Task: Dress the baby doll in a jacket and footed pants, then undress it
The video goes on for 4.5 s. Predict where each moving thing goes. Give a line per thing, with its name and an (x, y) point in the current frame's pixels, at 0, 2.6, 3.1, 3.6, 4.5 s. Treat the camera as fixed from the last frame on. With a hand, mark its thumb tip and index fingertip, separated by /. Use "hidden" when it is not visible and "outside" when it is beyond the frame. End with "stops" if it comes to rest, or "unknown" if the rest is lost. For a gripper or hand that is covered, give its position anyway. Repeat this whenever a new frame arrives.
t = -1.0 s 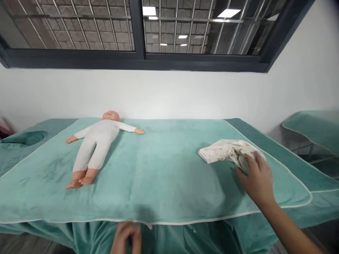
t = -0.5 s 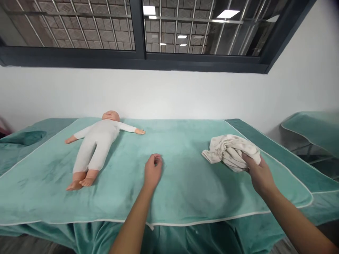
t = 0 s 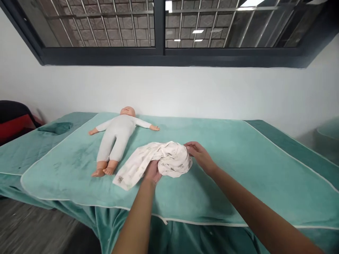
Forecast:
white patterned footed pants: (174, 159) (239, 157) (246, 161) (254, 166) (268, 174)
right hand: (188, 147)/(187, 146) (223, 164)/(220, 161) unknown

